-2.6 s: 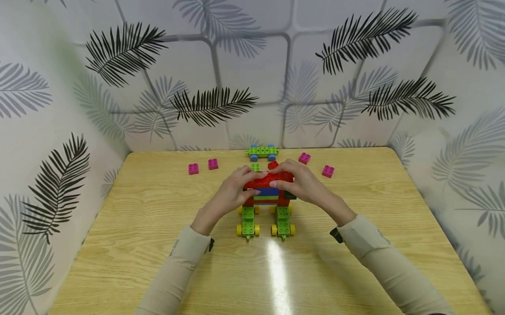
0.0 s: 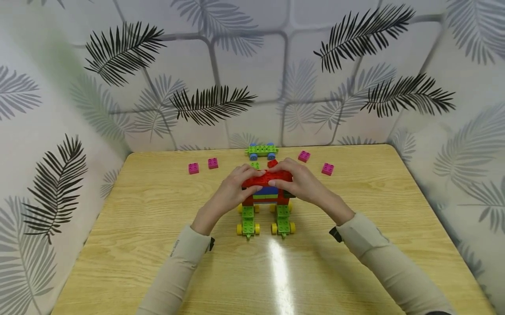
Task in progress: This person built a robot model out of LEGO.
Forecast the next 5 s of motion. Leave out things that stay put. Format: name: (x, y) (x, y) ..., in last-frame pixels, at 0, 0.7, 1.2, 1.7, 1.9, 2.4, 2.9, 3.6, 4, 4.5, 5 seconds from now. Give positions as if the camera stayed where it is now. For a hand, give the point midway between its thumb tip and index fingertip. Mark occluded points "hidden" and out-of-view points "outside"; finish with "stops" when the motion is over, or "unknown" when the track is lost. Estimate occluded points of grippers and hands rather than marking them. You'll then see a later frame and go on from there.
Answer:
red rectangular brick: hidden hidden (262, 171) (262, 171) (262, 171) (262, 174) (265, 175) (271, 156) (260, 171) (262, 175) (262, 177)
right hand: (269, 176) (269, 177) (268, 176) (271, 174) (274, 168) (261, 177) (264, 175) (270, 159) (260, 172) (262, 177) (261, 178)

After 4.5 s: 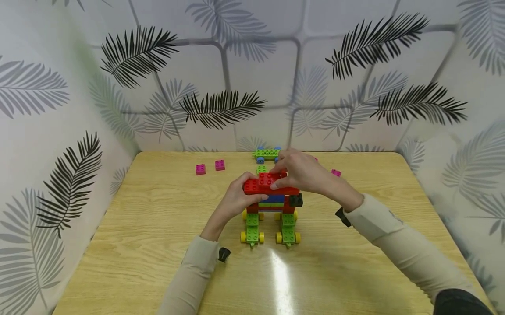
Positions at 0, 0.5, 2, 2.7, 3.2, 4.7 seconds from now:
pink square brick: (200, 169) (200, 169) (200, 169) (200, 169) (200, 169) (212, 167)
left hand: (265, 187) (265, 187) (266, 187) (266, 187) (259, 179) (224, 167)

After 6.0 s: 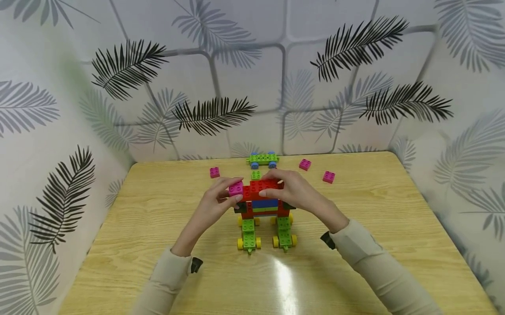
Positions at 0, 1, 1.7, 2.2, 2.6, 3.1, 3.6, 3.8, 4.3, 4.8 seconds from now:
pink square brick: (215, 172) (215, 172) (215, 172) (215, 172) (215, 172) (215, 173) (218, 181) (217, 180) (219, 179) (226, 187)
left hand: (244, 185) (246, 184) (246, 187) (245, 187) (219, 165) (222, 169) (224, 178) (225, 176) (225, 175) (232, 183)

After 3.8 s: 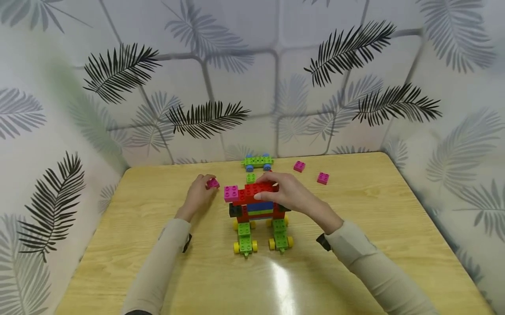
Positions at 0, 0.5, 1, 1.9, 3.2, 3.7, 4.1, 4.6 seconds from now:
pink square brick: (212, 184) (214, 181) (221, 189) (222, 187) (221, 187) (223, 188) (223, 187) hidden
left hand: (220, 179) (220, 177) (227, 185) (230, 185) (231, 184) (232, 184) (240, 187) (254, 187)

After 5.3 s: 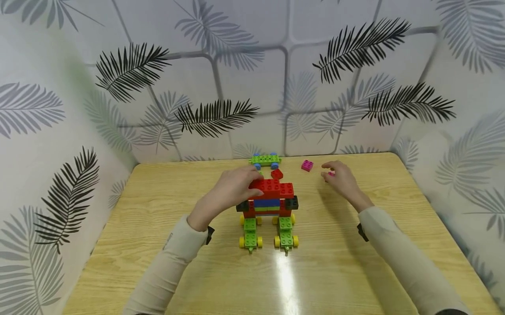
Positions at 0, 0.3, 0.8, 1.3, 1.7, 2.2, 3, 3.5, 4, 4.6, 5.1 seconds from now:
pink square brick: (331, 174) (331, 175) (329, 177) (300, 172) (294, 182) (293, 184) stops
right hand: (317, 169) (320, 170) (321, 174) (296, 171) (289, 182) (288, 183) (293, 169) (309, 163) (303, 166) (299, 164) (298, 171)

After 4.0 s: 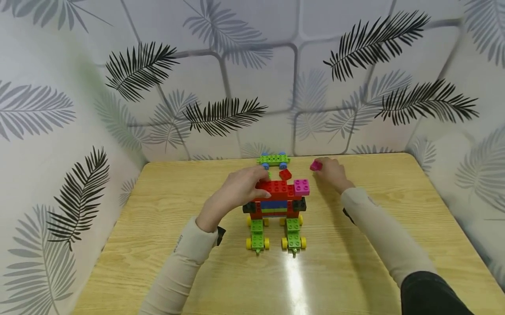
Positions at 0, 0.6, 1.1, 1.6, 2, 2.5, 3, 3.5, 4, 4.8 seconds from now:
pink square brick: (316, 165) (316, 164) (313, 173) (310, 182) (311, 182) (314, 183) (313, 183) (311, 185) stops
right hand: (312, 166) (308, 165) (306, 172) (304, 181) (306, 181) (309, 183) (302, 182) (299, 184) (299, 181) (300, 175)

